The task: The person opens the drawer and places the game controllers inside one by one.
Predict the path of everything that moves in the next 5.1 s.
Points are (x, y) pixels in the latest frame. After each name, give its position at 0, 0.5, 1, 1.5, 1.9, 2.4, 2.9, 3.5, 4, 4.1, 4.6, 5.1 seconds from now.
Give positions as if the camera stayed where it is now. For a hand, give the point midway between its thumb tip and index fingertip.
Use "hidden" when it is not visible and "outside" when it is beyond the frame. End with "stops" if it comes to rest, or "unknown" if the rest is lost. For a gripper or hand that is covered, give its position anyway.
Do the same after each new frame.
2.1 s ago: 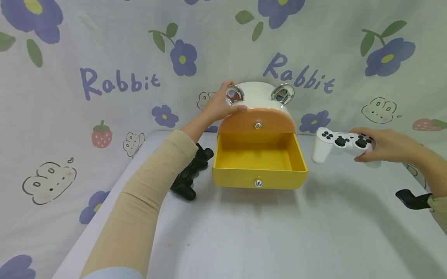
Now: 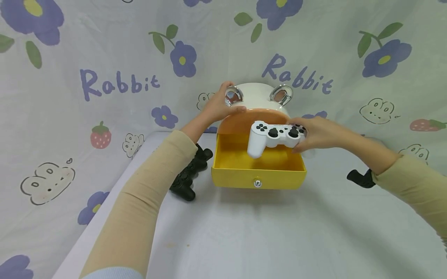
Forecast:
white game controller: (282, 133) (270, 138) (265, 143) (259, 147) (255, 149) (255, 150) (258, 148) stops
right hand: (282, 139) (271, 143) (266, 147) (261, 151) (257, 153) (256, 154) (257, 152) (263, 148) (277, 142) (278, 147) (260, 190) (247, 190)

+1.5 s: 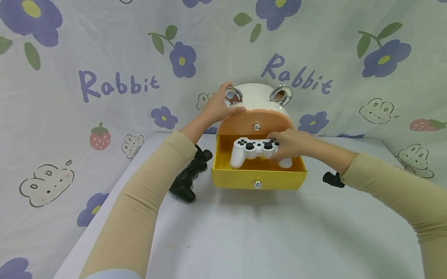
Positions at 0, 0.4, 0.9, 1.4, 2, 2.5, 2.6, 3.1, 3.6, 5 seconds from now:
yellow drawer: (258, 170) (258, 170) (258, 170) (258, 170) (258, 170) (258, 170) (258, 170) (258, 170) (258, 170) (257, 150)
right hand: (261, 151) (257, 153) (256, 155) (257, 152) (263, 148) (277, 143) (278, 147) (260, 190) (247, 191) (246, 162)

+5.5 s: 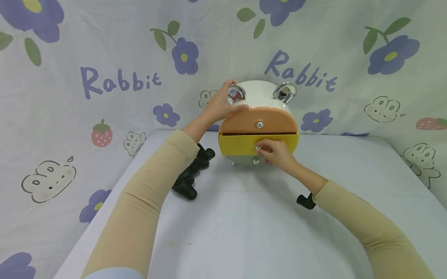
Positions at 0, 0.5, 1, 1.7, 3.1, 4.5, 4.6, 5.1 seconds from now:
right hand: (248, 150) (248, 148) (247, 148) (247, 147) (251, 156) (245, 163) stops

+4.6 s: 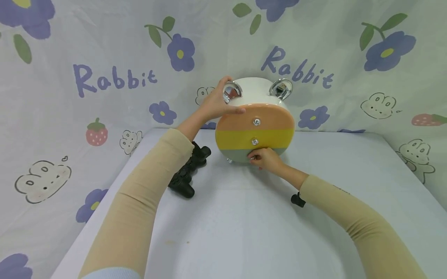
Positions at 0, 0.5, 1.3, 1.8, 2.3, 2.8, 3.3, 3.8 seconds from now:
gray-green drawer: (252, 157) (253, 157) (253, 157) (254, 160) (255, 164) (255, 168) (256, 173) (256, 179)
right hand: (242, 162) (242, 161) (242, 163) (243, 169) (244, 175) (245, 181) (245, 190) (246, 202)

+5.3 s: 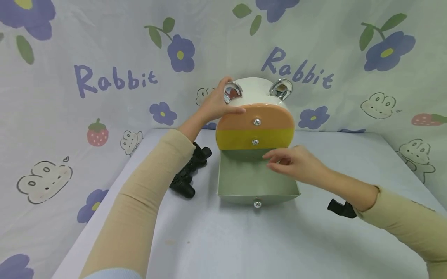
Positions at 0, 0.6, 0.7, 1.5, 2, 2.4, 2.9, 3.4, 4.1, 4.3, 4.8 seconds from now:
left hand: (232, 93) (232, 94) (232, 94) (232, 94) (226, 92) (205, 107) (180, 138) (177, 162) (176, 172) (176, 173) (176, 167)
right hand: (260, 166) (273, 93) (273, 89) (267, 87) stops

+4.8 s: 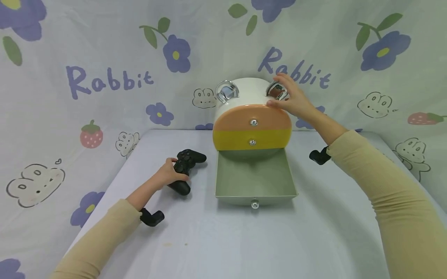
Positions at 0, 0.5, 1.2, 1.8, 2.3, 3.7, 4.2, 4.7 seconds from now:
black game controller: (182, 168) (180, 161) (190, 161) (220, 163) (234, 166) (245, 175) (251, 175) (253, 176)
left hand: (173, 169) (171, 162) (182, 161) (212, 164) (226, 166) (237, 176) stops

